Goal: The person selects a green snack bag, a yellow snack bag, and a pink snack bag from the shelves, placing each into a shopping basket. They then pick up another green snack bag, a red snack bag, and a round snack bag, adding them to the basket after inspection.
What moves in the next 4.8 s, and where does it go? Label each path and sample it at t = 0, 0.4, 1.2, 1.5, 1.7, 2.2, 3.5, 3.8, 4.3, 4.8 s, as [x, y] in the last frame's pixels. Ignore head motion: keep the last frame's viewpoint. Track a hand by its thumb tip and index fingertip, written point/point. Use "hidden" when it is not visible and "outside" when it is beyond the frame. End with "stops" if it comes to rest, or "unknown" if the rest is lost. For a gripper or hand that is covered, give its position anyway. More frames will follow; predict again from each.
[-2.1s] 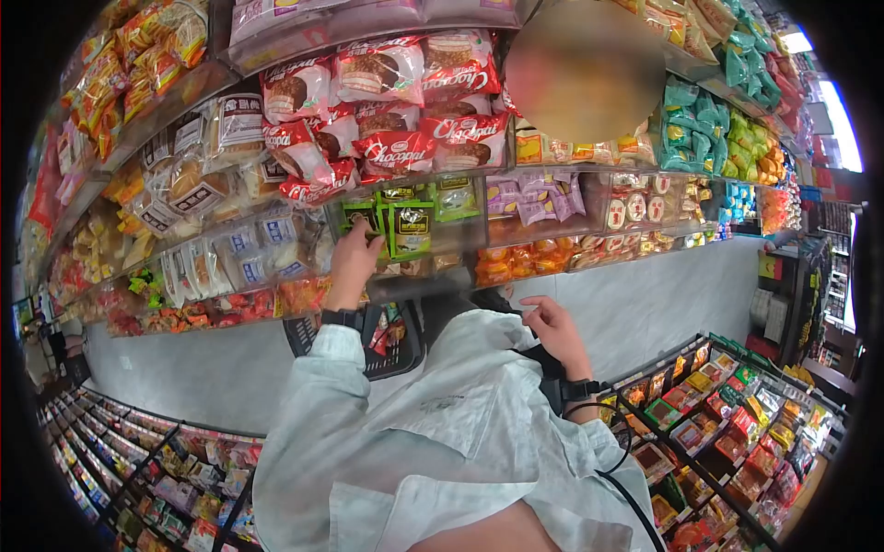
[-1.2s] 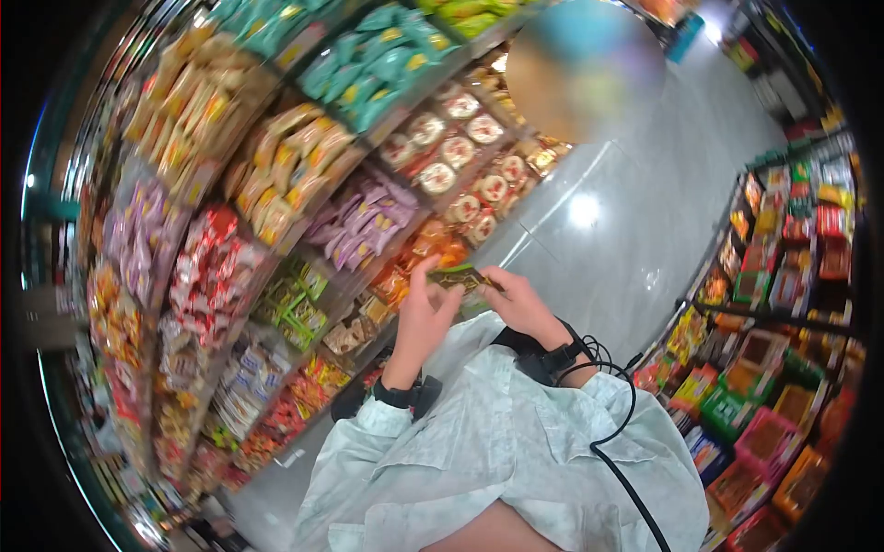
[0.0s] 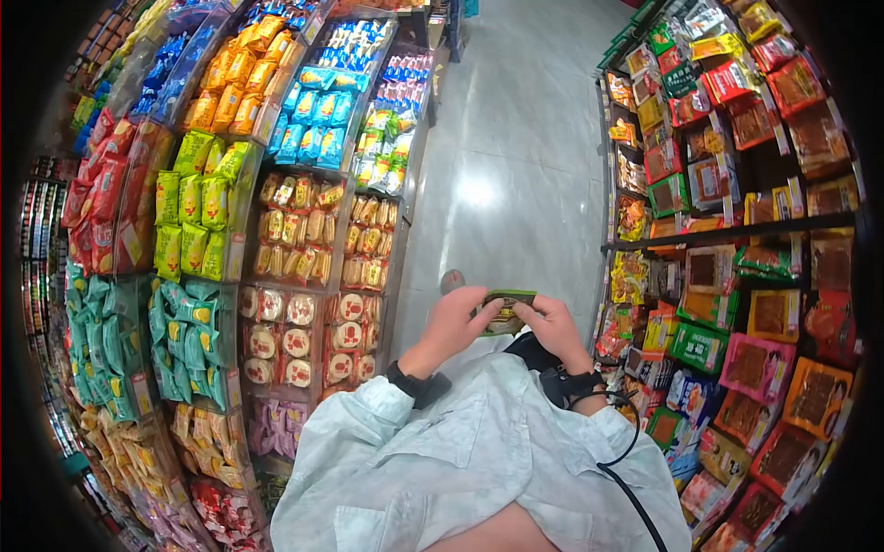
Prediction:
green snack bag with black label: [507, 309] [494, 269] [497, 340] [502, 342] [500, 363] [497, 422] [431, 475] [425, 479] [420, 486] [420, 486]
left hand: [498, 304]/[488, 303] [510, 251]/[504, 247] [544, 368]/[536, 368] [553, 425]/[538, 422] [542, 484]/[529, 479] [535, 544]/[527, 537] outside outside outside [417, 551]/outside
right hand: [517, 307]/[511, 302] [531, 238]/[519, 238] [557, 345]/[552, 341] [551, 397]/[549, 394] [537, 466]/[531, 464] [535, 536]/[529, 534] outside outside outside [413, 546]/[417, 540]

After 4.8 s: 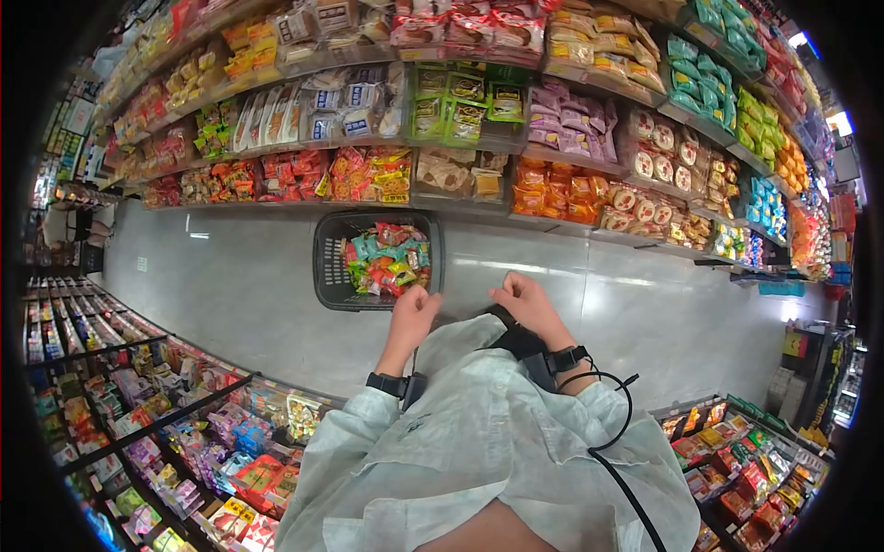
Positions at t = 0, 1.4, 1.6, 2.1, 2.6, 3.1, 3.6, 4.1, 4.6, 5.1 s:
yellow snack bag with clear window: hidden hidden [396, 186] [380, 188] [560, 188] [689, 300] [718, 314] [751, 274] [746, 268] [709, 312]
left hand: [437, 296]/[423, 309] [398, 188]/[390, 181] [394, 190]/[389, 179] [391, 192]/[387, 192] [541, 197]/[540, 198] [675, 308]/[672, 301] [709, 308]/[702, 305] [746, 266]/[737, 268] [741, 270]/[737, 277] [708, 332]/[701, 328]
right hand: [491, 292]/[512, 299] [566, 219]/[576, 233] [563, 230]/[572, 243] [560, 220]/[571, 232] [605, 241]/[599, 242] [672, 313]/[670, 295] [706, 318]/[706, 308] [738, 280]/[736, 275] [739, 288]/[736, 280] [710, 337]/[706, 324]

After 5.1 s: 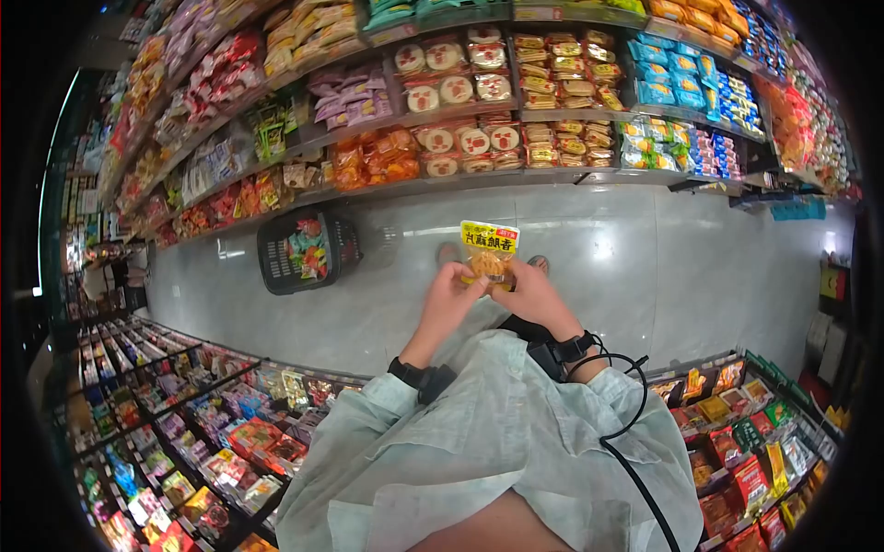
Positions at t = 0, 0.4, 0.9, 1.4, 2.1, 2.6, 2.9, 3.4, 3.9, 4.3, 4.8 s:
yellow snack bag with clear window: [488, 253] [391, 308] [310, 398] [280, 393] [230, 327] [206, 298] hidden hidden hidden hidden hidden
left hand: [484, 281]/[472, 277] [403, 335]/[389, 319] [322, 407]/[319, 399] [288, 392]/[293, 392] [229, 324]/[237, 329] [204, 305]/[215, 307] [217, 309]/[224, 310] [216, 300]/[220, 293] [266, 350]/[271, 341] [287, 342]/[295, 333] [281, 271]/[289, 263]
right hand: [490, 288]/[496, 269] [406, 336]/[408, 321] [325, 408]/[320, 402] [284, 402]/[281, 393] [237, 333]/[236, 323] [202, 305]/[201, 299] [211, 300]/[209, 300] [224, 312]/[223, 313] [260, 343]/[262, 342] [279, 337]/[282, 338] [282, 260]/[287, 260]

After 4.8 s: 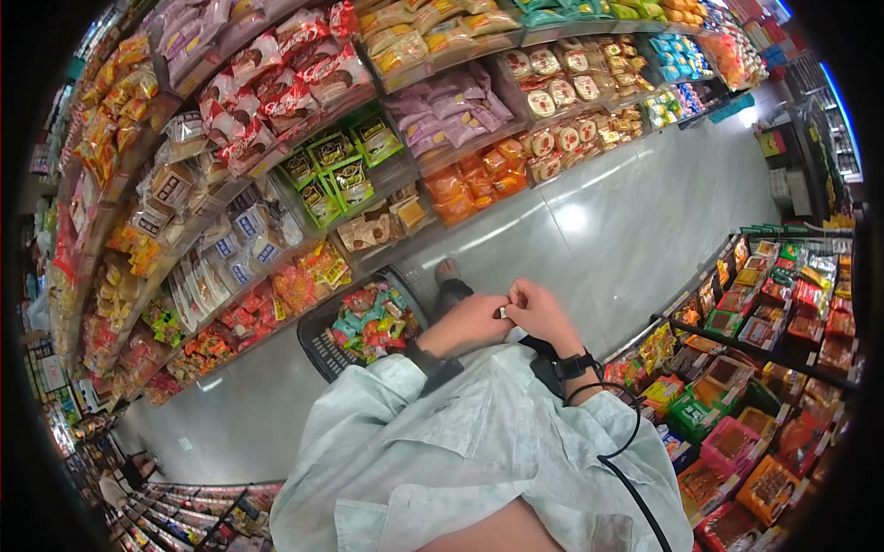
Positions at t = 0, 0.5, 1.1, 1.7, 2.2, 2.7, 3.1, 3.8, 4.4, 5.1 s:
small pink-purple snack bag: hidden hidden [418, 109] [442, 102] [552, 211] [597, 272] [664, 277] [649, 324] [514, 406] [351, 407]
left hand: [511, 322]/[509, 310] [448, 234]/[444, 232] [420, 101]/[413, 113] [443, 105]/[450, 111] [541, 213]/[550, 228] [593, 285]/[596, 287] [665, 299]/[660, 299] [660, 341]/[653, 344] [527, 421]/[521, 414] [397, 436]/[390, 424]
right hand: [509, 307]/[519, 303] [503, 247]/[511, 242] [538, 148]/[543, 143] [552, 156]/[556, 151] [562, 221]/[548, 214] [601, 273]/[584, 269] [675, 278]/[658, 275] [654, 317]/[637, 325] [532, 412]/[515, 404] [382, 409]/[367, 405]

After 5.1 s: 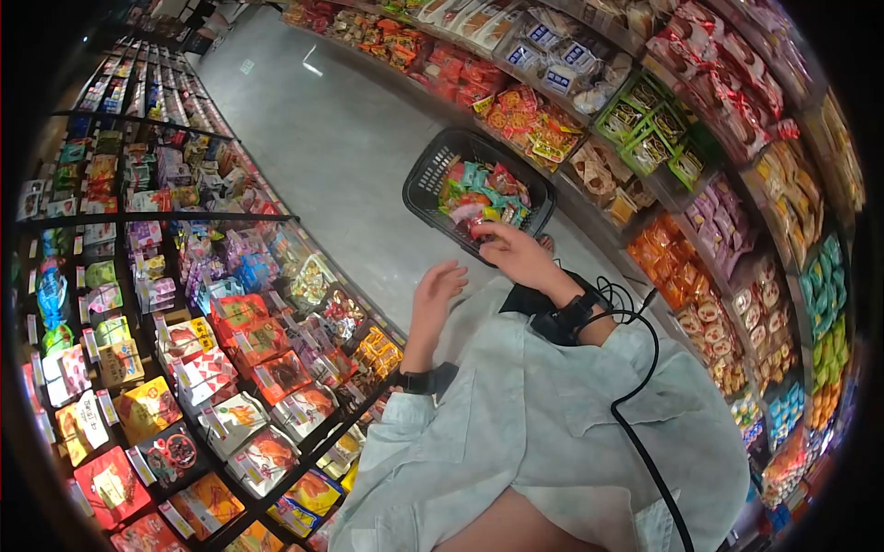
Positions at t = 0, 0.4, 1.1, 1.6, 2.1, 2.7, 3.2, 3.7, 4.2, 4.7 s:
small pink-purple snack bag: hidden hidden hidden hidden hidden hidden hidden [717, 221] [741, 312] [714, 448]
left hand: [453, 277]/[456, 264] [484, 223]/[490, 220] [484, 274]/[487, 275] [521, 312]/[522, 309] [609, 378]/[603, 377] [649, 404]/[645, 398] [728, 288]/[726, 282] [713, 227]/[724, 217] [737, 321]/[741, 302] [709, 452]/[717, 442]
right hand: [485, 252]/[476, 233] [502, 229]/[491, 220] [492, 308]/[490, 304] [525, 342]/[524, 335] [614, 386]/[606, 383] [658, 405]/[646, 408] [705, 366]/[702, 375] [719, 373]/[716, 372] [727, 373]/[726, 370] [724, 451]/[725, 438]

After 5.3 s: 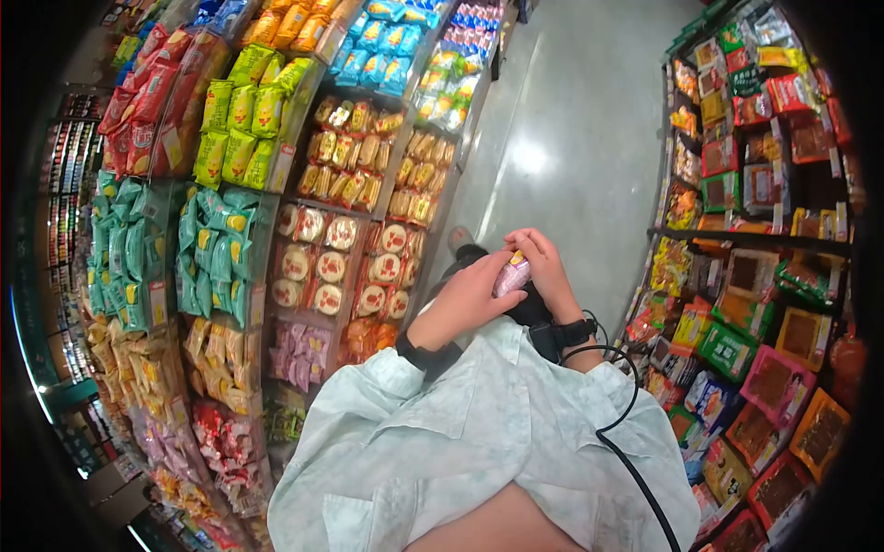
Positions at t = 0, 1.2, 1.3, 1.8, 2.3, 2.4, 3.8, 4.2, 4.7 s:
small pink-purple snack bag: [512, 275] [477, 283] [489, 298] [495, 377] [497, 482] [502, 489] outside outside outside
left hand: [520, 296]/[511, 253] [493, 290]/[460, 276] [506, 305]/[473, 293] [513, 383]/[482, 373] [507, 495]/[487, 486] [511, 503]/[493, 496] outside outside outside
right hand: [519, 236]/[508, 243] [447, 266]/[452, 275] [458, 285]/[465, 292] [466, 364]/[470, 365] [478, 477]/[483, 469] [483, 487]/[487, 477] outside outside outside

